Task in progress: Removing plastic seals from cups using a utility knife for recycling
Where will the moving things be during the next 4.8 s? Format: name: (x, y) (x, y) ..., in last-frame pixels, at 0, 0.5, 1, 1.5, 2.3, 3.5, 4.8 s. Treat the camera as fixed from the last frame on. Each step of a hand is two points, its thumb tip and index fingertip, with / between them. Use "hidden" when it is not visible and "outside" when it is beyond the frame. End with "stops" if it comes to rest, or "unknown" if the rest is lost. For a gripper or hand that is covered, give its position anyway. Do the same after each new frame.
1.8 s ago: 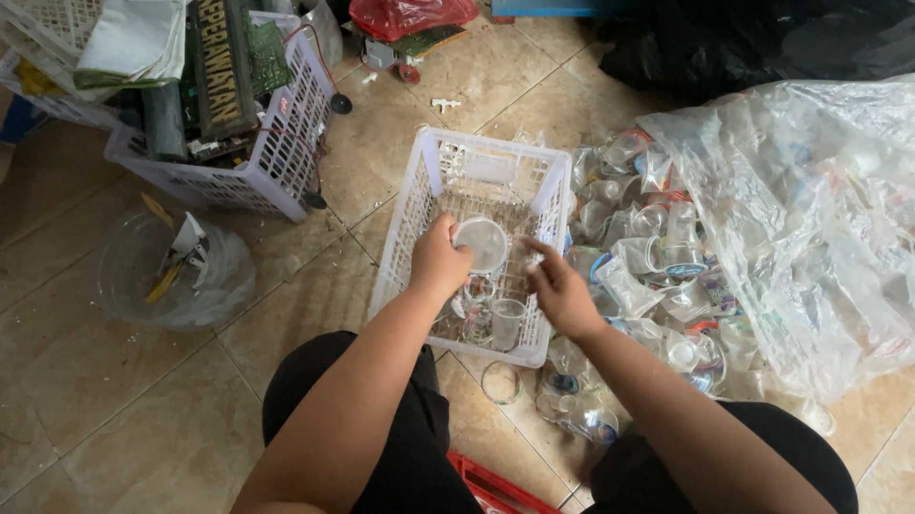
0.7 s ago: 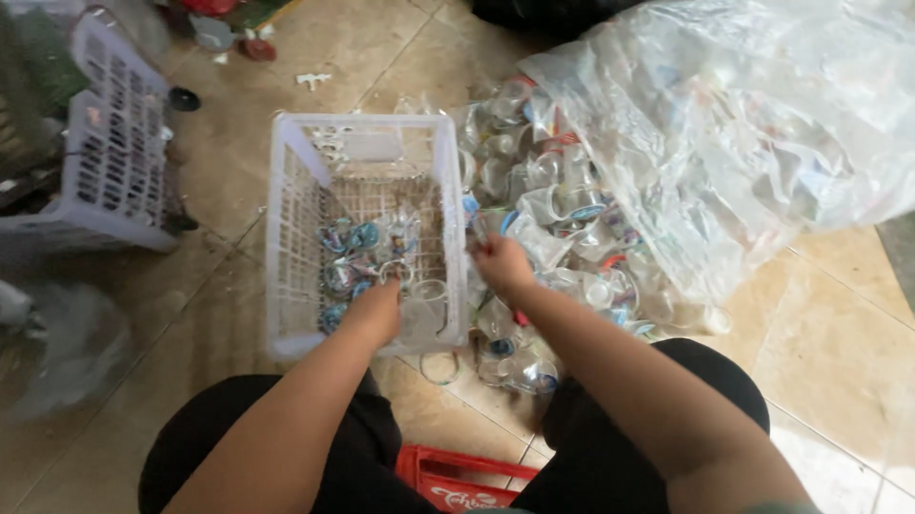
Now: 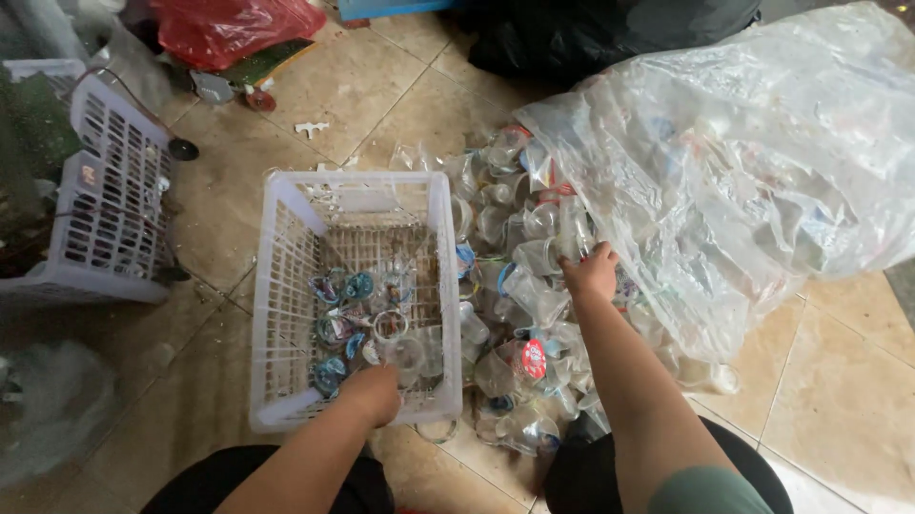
red utility knife: (606, 257) (616, 282) (594, 318) (463, 379) (395, 390) (384, 390) (390, 378)
clear plastic cup: (402, 358) (404, 361) (388, 389) (360, 436) stops
clear plastic cup: (584, 279) (589, 289) (524, 306) (319, 400) (292, 391) (298, 380) (312, 380)
blue printed cup seal: (588, 280) (589, 281) (534, 298) (310, 386) (305, 395) (309, 385) (326, 385)
left hand: (397, 399)/(387, 385) (400, 393)/(389, 374) (459, 368)/(452, 298) (381, 368)/(337, 321) (360, 373)/(316, 317) (347, 353)/(325, 317) (353, 358)/(332, 324)
right hand: (560, 258)/(595, 250) (577, 264)/(604, 241) (540, 262)/(538, 270) (419, 350)/(421, 336) (388, 400)/(377, 374) (387, 400)/(368, 368) (385, 391)/(372, 360)

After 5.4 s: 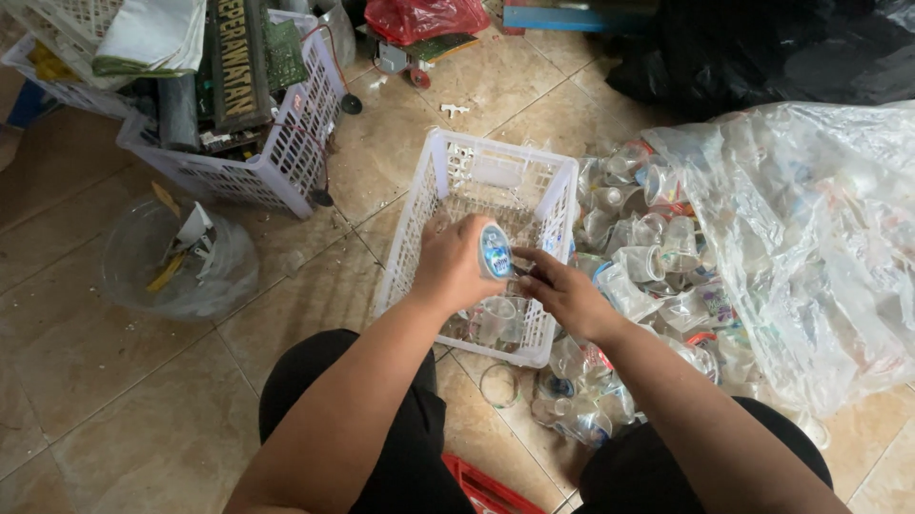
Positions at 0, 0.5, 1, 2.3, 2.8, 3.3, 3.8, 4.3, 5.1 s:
red utility knife: (530, 274) (537, 271) (541, 273) (536, 268) (541, 270) (540, 275) (547, 275) (540, 273) (561, 290)
left hand: (504, 282)/(488, 224) (497, 297)/(489, 238) (494, 305)/(495, 250) (515, 277)/(502, 216) (512, 272)/(493, 214) (516, 282)/(495, 220) (511, 287)/(493, 229) (519, 292)/(494, 213) (508, 285)/(489, 228)
right hand: (521, 280)/(512, 254) (531, 286)/(516, 258) (536, 289)/(518, 258) (531, 277)/(524, 246) (534, 282)/(525, 249) (538, 285)/(522, 251) (533, 280)/(519, 253) (530, 278)/(518, 261) (556, 273)/(535, 252)

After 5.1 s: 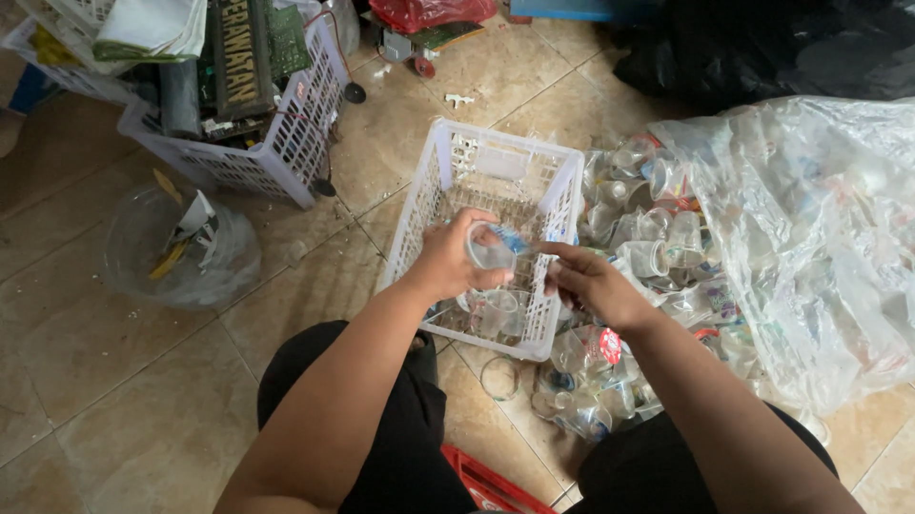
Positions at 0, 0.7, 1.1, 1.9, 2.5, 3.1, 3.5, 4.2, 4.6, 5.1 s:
red utility knife: (563, 286) (551, 269) (563, 322) (564, 308) (551, 296) (552, 283) (579, 287) (535, 280) (536, 269) (560, 304)
clear plastic cup: (486, 248) (503, 235) (492, 245) (481, 243) (481, 241) (475, 243) (477, 246) (481, 257) (474, 249) (481, 250)
blue printed cup seal: (506, 238) (519, 235) (504, 248) (516, 245) (502, 245) (520, 227) (520, 228) (490, 259) (497, 236) (514, 228)
left hand: (509, 280)/(491, 222) (516, 257)/(491, 204) (525, 284)/(493, 200) (518, 268)/(492, 209) (527, 274)/(487, 206) (504, 264)/(485, 219) (509, 270)/(486, 220) (511, 284)/(493, 228) (506, 273)/(490, 228) (506, 274)/(490, 228)
right hand: (558, 268)/(537, 247) (548, 265)/(536, 243) (541, 273)/(527, 256) (549, 271)/(532, 256) (541, 278)/(528, 248) (550, 264)/(536, 247) (562, 245)/(550, 225) (535, 285)/(514, 253) (533, 270)/(521, 249) (533, 268)/(519, 251)

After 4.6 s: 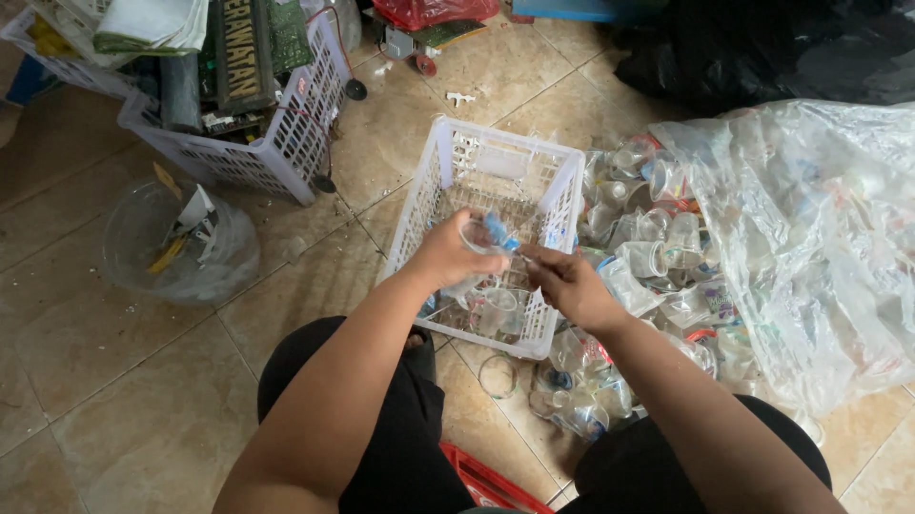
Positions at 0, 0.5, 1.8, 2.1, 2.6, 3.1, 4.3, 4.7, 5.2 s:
red utility knife: (538, 267) (561, 301) (578, 302) (586, 279) (690, 254) (692, 259) (607, 262) (608, 281) (603, 282)
clear plastic cup: (476, 246) (483, 249) (502, 234) (504, 241) (509, 291) (530, 263) (510, 299) stops
blue printed cup seal: (499, 233) (516, 225) hidden hidden hidden hidden hidden hidden hidden
crumpled clear plastic cup: (643, 258) (643, 258) (643, 258) (643, 258) (643, 258) (643, 258) (544, 266) (545, 263) (539, 261)
left hand: (508, 270)/(491, 225) (507, 271)/(492, 225) (492, 261)/(490, 257) (489, 272)/(489, 269) (477, 315)/(480, 317) (489, 322)/(498, 319) (544, 306)/(527, 231) (547, 297)/(528, 234) (545, 286)/(525, 239)
right hand: (535, 268)/(522, 246) (535, 265)/(520, 248) (553, 250)/(556, 231) (570, 239)/(566, 223) (705, 211)/(685, 213) (674, 260)/(676, 259) (574, 272)/(582, 275) (578, 263)/(584, 268) (577, 261)/(584, 270)

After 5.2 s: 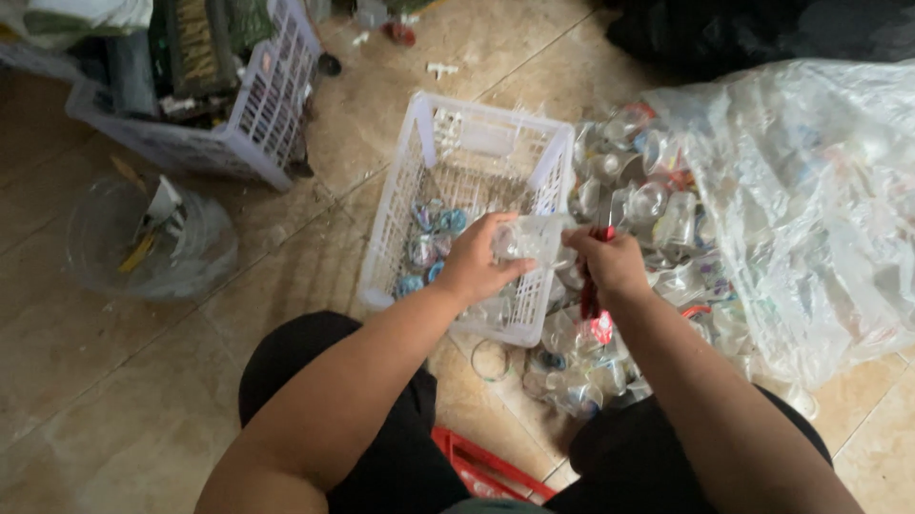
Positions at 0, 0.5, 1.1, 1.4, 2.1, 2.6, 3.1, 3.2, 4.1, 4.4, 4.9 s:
red utility knife: (596, 260) (597, 259) (597, 249) (588, 257) (605, 266) (599, 263) (575, 252) (571, 251) (542, 237) (595, 206) (573, 213)
clear plastic cup: (483, 307) (483, 307) (483, 307) (483, 307) (483, 307) (483, 307) (469, 269) (467, 264) (455, 234) (466, 154) (461, 160)
crumpled clear plastic cup: (529, 238) (532, 237) (542, 225) (535, 232) (546, 238) (543, 228) (490, 178) (489, 182) (474, 172) (476, 176) (486, 180)
left hand: (536, 265)/(514, 216) (541, 265)/(515, 215) (517, 233)/(506, 231) (513, 229)/(497, 230) (530, 258)/(516, 210) (530, 242)/(518, 201) (470, 179)/(446, 159) (468, 179)/(447, 167) (441, 157)/(424, 166) (430, 158)/(420, 166) (446, 160)/(450, 170)
right hand: (569, 238)/(576, 247) (567, 235)/(576, 243) (564, 243)/(574, 243) (550, 242)/(560, 249) (568, 259)/(554, 240) (575, 243)/(581, 255) (491, 304)/(497, 300) (492, 312)/(496, 307) (517, 242)/(521, 238) (569, 187)/(580, 163) (545, 188)/(557, 172)

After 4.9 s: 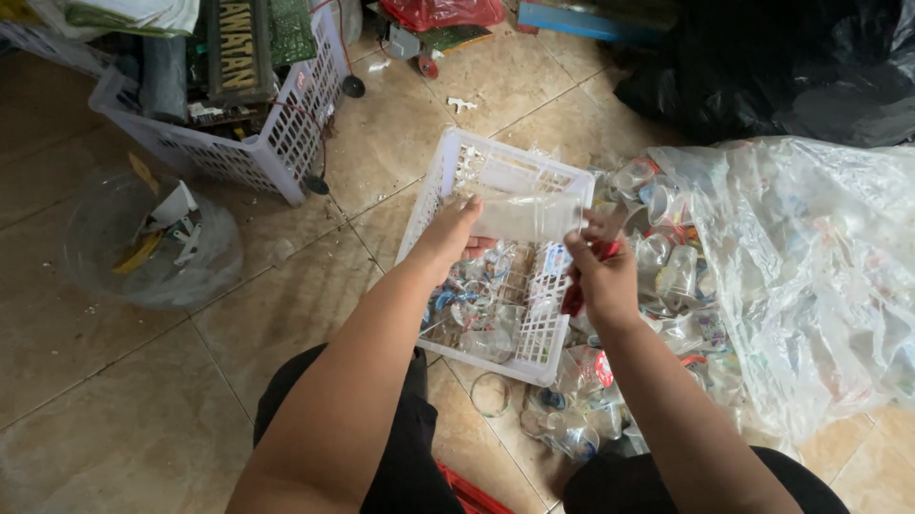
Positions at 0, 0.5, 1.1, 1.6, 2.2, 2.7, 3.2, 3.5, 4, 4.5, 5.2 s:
red utility knife: (593, 261) (578, 261) (575, 268) (562, 283) (576, 273) (572, 238) (546, 257) (550, 246) (551, 241) (534, 249) hidden
clear plastic cup: (540, 218) (535, 231) (528, 242) (533, 242) (532, 243) (525, 246) (515, 240) (517, 240) (516, 253) (482, 230) (497, 216)
crumpled clear plastic cup: (503, 217) (514, 230) (512, 241) (520, 240) (520, 239) (514, 245) (505, 241) (507, 241) (505, 257) (475, 232) (492, 225)
left hand: (474, 196)/(471, 204) (485, 203)/(480, 217) (510, 211)/(492, 229) (531, 236)/(511, 220) (527, 229)/(504, 218) (506, 217)/(489, 238) (503, 220)/(486, 230) (498, 215)/(489, 230) (500, 295)/(489, 237) (462, 260)/(450, 215) (510, 258)/(476, 205)
right hand: (570, 235)/(582, 221) (579, 219)/(572, 200) (570, 232)/(564, 213) (576, 219)/(554, 243) (572, 221)/(567, 242) (560, 219)/(548, 210) (536, 193)/(524, 209) (546, 199)/(528, 218) (548, 202)/(536, 220) (526, 196)/(522, 221) (490, 354)/(500, 347)

